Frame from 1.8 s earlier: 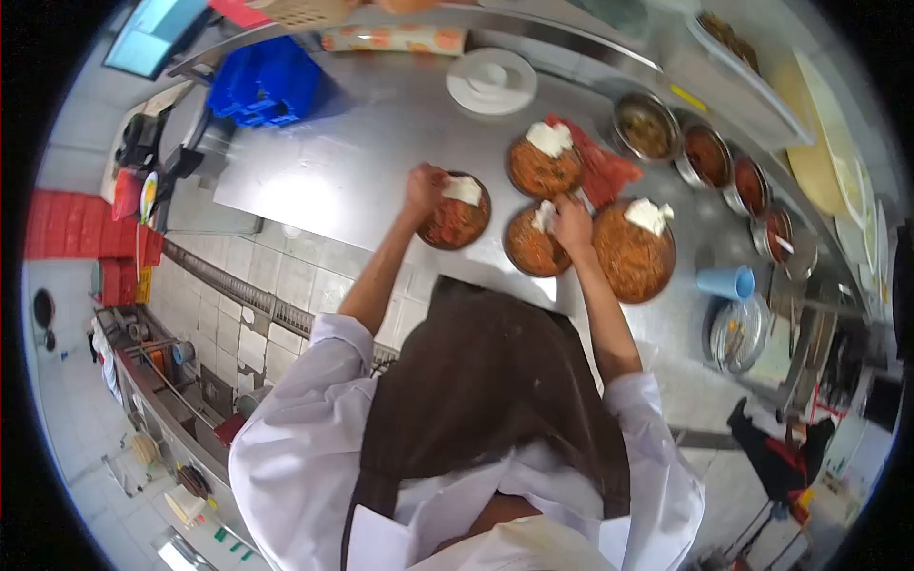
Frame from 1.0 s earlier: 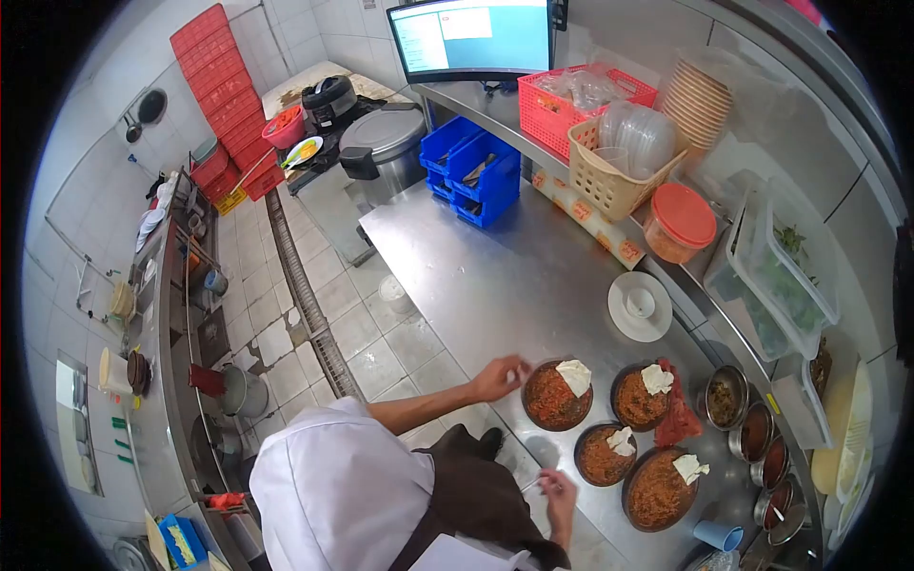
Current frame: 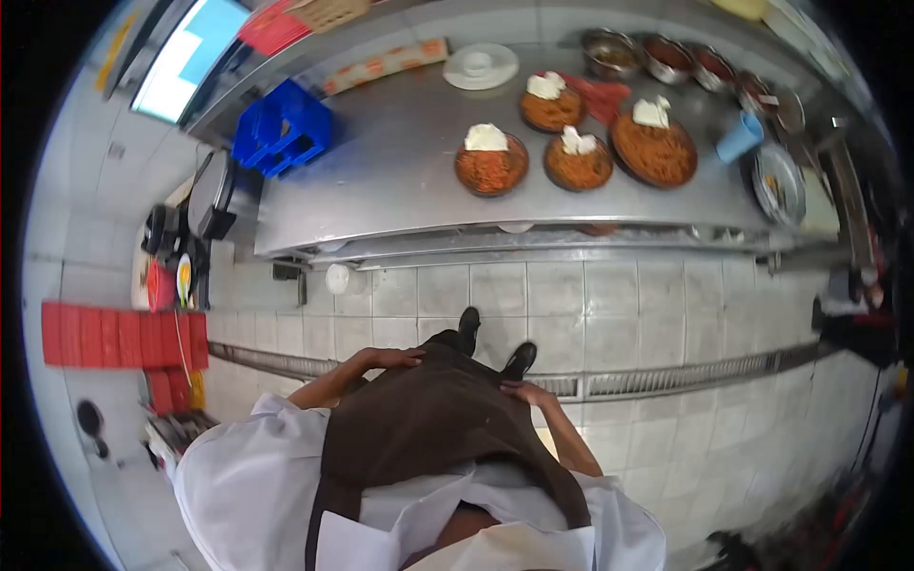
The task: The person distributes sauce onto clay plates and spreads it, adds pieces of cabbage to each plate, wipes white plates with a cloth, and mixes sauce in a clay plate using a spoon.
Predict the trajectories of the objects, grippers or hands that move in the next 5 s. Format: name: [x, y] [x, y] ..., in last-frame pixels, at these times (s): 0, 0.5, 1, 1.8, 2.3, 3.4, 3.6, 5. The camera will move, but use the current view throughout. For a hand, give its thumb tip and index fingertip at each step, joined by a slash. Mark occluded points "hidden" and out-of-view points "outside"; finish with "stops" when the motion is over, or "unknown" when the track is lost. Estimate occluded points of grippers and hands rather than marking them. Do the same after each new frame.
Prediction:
left hand: [421, 363]/[427, 351] [449, 261]/[455, 257] [414, 198]/[414, 190] [425, 287]/[419, 272] [289, 387]/[299, 384] [153, 449]/[154, 450] [154, 455]/[156, 457] [163, 467]/[169, 465]
right hand: [503, 389]/[504, 385] [508, 301]/[505, 292] [499, 328]/[500, 324] [472, 319]/[467, 314] [282, 307]/[284, 306] [151, 429]/[153, 428] [156, 440]/[157, 437] [157, 458]/[158, 458]

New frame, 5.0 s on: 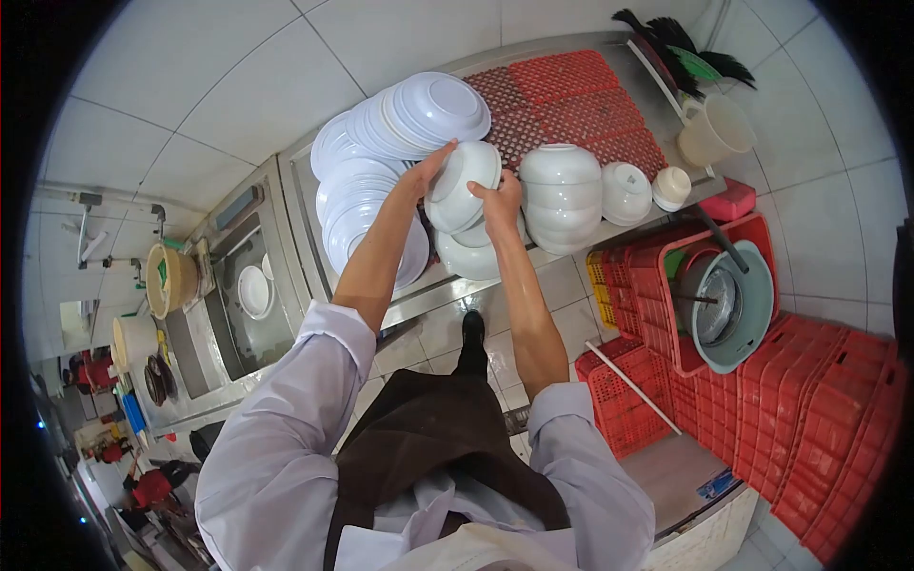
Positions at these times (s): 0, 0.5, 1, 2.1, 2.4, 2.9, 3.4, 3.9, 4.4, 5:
white shallow plate: [460, 190] [428, 166] [289, 324] [273, 569] outside outside outside outside stops
white shallow plate: [466, 184] [422, 173] [289, 332] [278, 568] outside outside outside outside outside outside
left hand: [456, 139]/[461, 158] [385, 127]/[431, 128] [258, 315]/[269, 281] [319, 548]/[321, 543] outside/[298, 566] outside outside outside outside outside
right hand: [469, 185]/[483, 172] [431, 216]/[422, 194] [299, 326]/[299, 263] [269, 566]/[271, 563] outside outside outside outside outside outside

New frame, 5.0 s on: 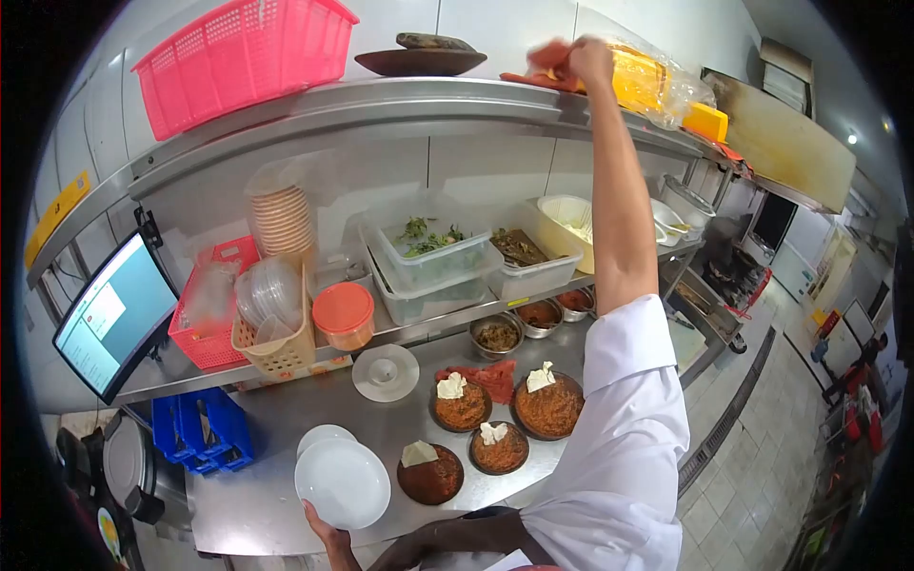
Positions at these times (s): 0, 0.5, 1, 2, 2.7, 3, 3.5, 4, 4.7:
white shallow plate: [343, 484] [366, 472] [299, 524] [305, 547] outside [315, 558] [363, 481] [285, 511] [270, 492]
orange cloth: [553, 60] [553, 369] [324, 523] [310, 506] [313, 545] [383, 554] [351, 461] [349, 464] [321, 464]
left hand: [300, 501]/[314, 484] [316, 481]/[332, 464] [274, 546]/[282, 534] [269, 536]/[263, 522] outside/[278, 529] [284, 546]/[279, 517] [310, 485]/[316, 475] [263, 523]/[271, 523] [259, 498]/[252, 501]
right hand: [571, 60]/[575, 56] [521, 304]/[513, 265] [327, 564]/[294, 541] [282, 500]/[276, 511] [308, 562]/[289, 550] [343, 554]/[326, 543] [344, 508]/[328, 478] [342, 450]/[334, 445] [311, 475]/[300, 457]

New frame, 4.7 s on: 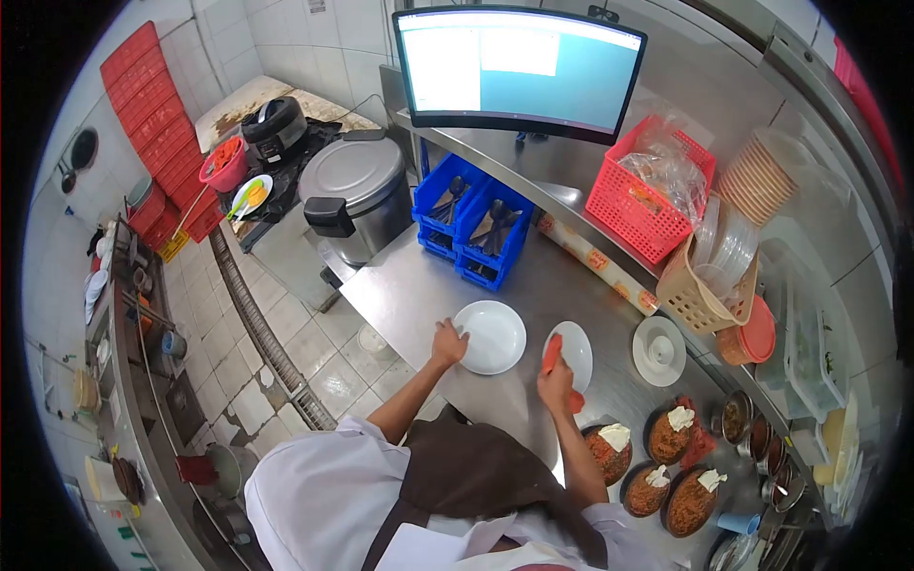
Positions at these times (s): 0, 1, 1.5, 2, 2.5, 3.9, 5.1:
white shallow plate: [570, 357] [560, 331] [541, 400] [558, 403] [557, 396] [553, 377] [585, 357]
orange cloth: [556, 364] [550, 355] [575, 375] [568, 362] hidden [606, 366] [554, 360]
left hand: [472, 329]/[458, 321] [522, 334]/[535, 313] [523, 356]/[527, 336] [544, 352]/[550, 300] [559, 355]/[581, 340] [559, 329]/[559, 325] [557, 316]/[548, 320]
right hand: [546, 370]/[555, 348] [571, 378]/[572, 352] [610, 366]/[589, 348] [591, 406]/[572, 391] [588, 403]/[571, 389] [600, 374]/[582, 381] [549, 370]/[556, 337]

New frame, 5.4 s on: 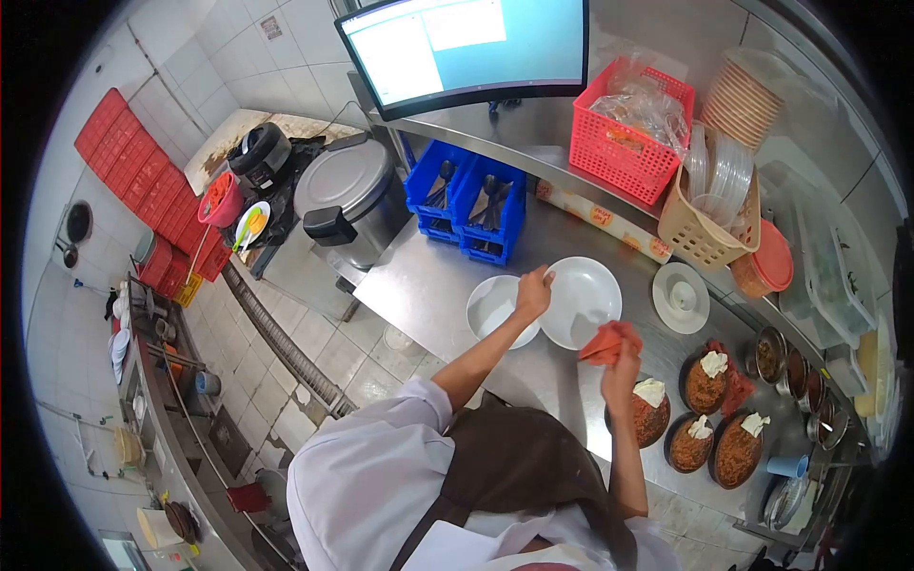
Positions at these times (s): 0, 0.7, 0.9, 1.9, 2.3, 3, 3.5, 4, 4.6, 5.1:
white shallow plate: [578, 303] [590, 292] [588, 288] stops
white shallow plate: [500, 310] [500, 310] [500, 310] [500, 311] [507, 313] [434, 333] [565, 501] [552, 529] [515, 407] hidden
orange cloth: [608, 344] [585, 400] [565, 383] [576, 295] [509, 317] [513, 296] stops
left hand: [552, 272]/[548, 275] [571, 269]/[563, 265] [563, 269]/[556, 261] [472, 325]/[464, 317] [479, 322]/[478, 309] [400, 333]/[404, 317] [531, 468]/[541, 452] [526, 484]/[530, 475] [413, 407]/[416, 401] [386, 392]/[389, 385]
right hand: [603, 355]/[605, 338] [601, 405]/[609, 378] [578, 379]/[584, 360] [555, 284]/[555, 272] [493, 331]/[485, 310] [493, 325]/[509, 305] [562, 498]/[571, 485] [538, 523]/[549, 517] [508, 401]/[516, 397] [508, 374]/[512, 374]

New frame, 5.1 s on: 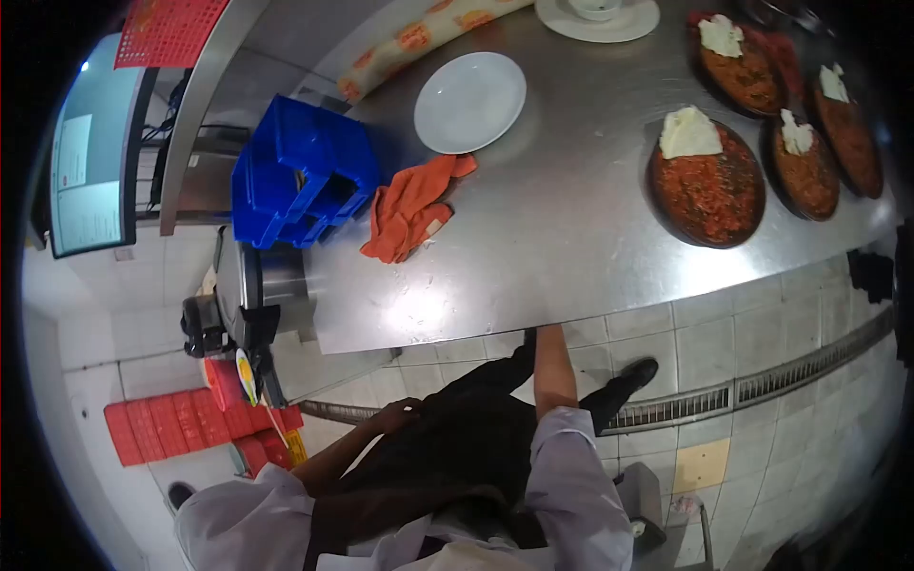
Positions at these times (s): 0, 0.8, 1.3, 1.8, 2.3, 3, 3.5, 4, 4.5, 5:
empty brown clay plate: [806, 237] [806, 237] [800, 250] [794, 264] [788, 276] [803, 223] [799, 225] [794, 224] [789, 223] [798, 220]
left hand: [419, 417]/[423, 406] [635, 361]/[636, 340] [764, 257]/[743, 234] [765, 278]/[748, 259] [746, 266]/[735, 249] [721, 244]/[723, 225] [711, 313]/[724, 305] [708, 289]/[719, 273] [724, 191]/[727, 172] [715, 132]/[705, 127]
right hand: [535, 276]/[542, 271] [807, 286]/[808, 288] [789, 238]/[797, 229] [793, 226]/[790, 221] [816, 264]/[816, 246] [818, 237]/[820, 239] [822, 247]/[824, 244] [810, 229]/[830, 236] [802, 241]/[823, 245] [769, 272]/[775, 267]

